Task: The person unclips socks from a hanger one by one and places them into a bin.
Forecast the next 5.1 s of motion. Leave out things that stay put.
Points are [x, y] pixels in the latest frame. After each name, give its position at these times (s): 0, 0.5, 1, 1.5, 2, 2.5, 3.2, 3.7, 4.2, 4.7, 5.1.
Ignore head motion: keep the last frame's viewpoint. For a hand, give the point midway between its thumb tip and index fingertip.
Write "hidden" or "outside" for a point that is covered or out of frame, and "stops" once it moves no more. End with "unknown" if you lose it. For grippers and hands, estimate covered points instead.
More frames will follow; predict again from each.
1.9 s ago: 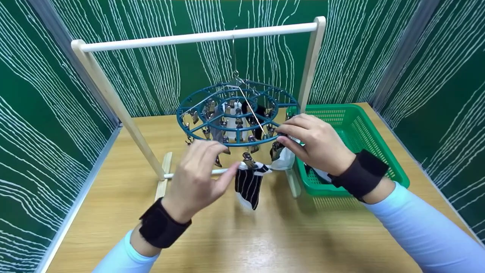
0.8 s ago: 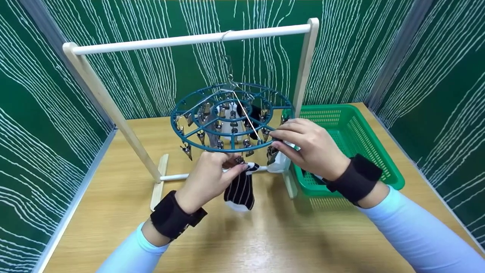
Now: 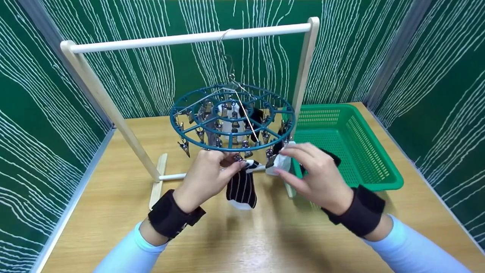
black sock with white stripes: [242, 187] [242, 187] [241, 183] [243, 184] [243, 184] [245, 193] [257, 196] [276, 180] [300, 154] [321, 128] [323, 122]
left hand: [254, 161] [252, 160] [251, 158] [248, 159] stops
right hand: [287, 161] [269, 182] [254, 183] [253, 183] [253, 186] [259, 198] [272, 200] [286, 180] [312, 152] [332, 127] [335, 121]

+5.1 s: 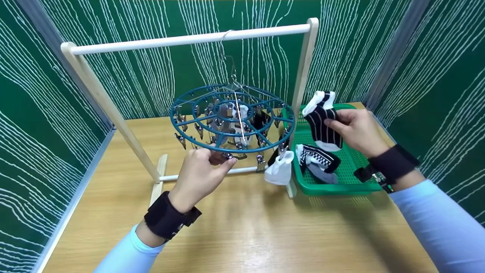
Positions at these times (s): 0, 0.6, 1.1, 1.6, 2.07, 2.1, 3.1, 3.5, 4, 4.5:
black sock with white stripes: [323, 121] [314, 140] [314, 150] [312, 157] [317, 157] [317, 157] [320, 162] stops
right hand: [335, 120] [325, 139] [327, 147] [323, 153] [326, 150] [326, 150] [331, 118] [329, 112] [309, 126] [295, 136]

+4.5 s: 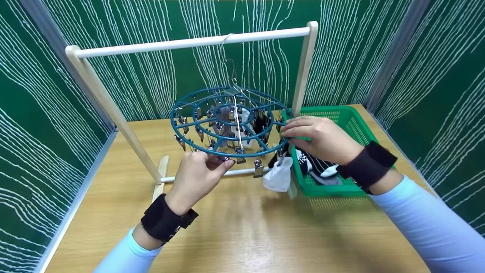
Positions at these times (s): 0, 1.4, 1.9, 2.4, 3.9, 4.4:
left hand: [240, 162] [257, 146] [251, 141] [238, 140] [247, 162] [255, 161]
right hand: [296, 137] [291, 131] [281, 140] [283, 135] [274, 142] [274, 142]

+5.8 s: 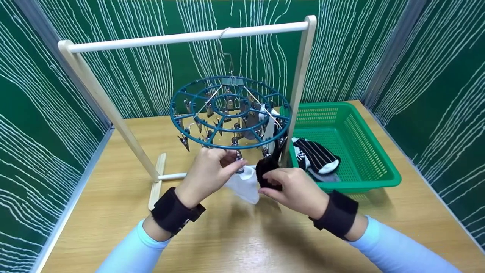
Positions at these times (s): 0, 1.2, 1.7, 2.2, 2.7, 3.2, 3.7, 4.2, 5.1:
white sock: [244, 184] [245, 184] [244, 185] [244, 188] [257, 198] [271, 200] [291, 193] [308, 169] [325, 129]
right hand: [271, 184] [258, 189] [258, 190] [261, 192] [267, 191] [272, 187] [289, 174] [311, 150] [336, 112]

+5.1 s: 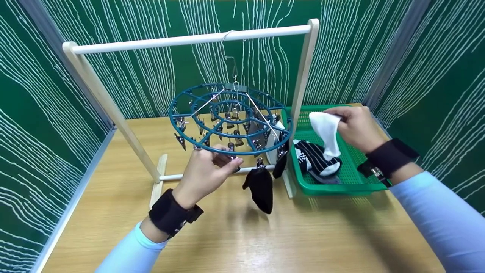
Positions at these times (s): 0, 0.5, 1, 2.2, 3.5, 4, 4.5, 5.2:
white sock: [327, 131] [324, 136] [316, 153] [309, 161] stops
left hand: [249, 158] [250, 158] [249, 158] [247, 157] [248, 158] [244, 157] [236, 160] [233, 143]
right hand: [337, 114] [335, 121] [328, 138] [329, 144] [304, 125] [290, 130] stops

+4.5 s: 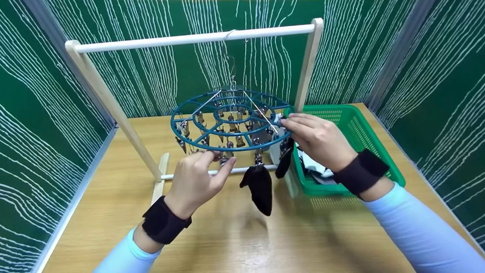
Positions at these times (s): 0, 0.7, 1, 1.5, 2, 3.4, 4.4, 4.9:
left hand: [238, 160] [235, 143] [228, 142] [218, 142] [220, 148] [247, 166] stops
right hand: [295, 127] [292, 127] [291, 131] [282, 140] [282, 142] [285, 143] [272, 190] [255, 194]

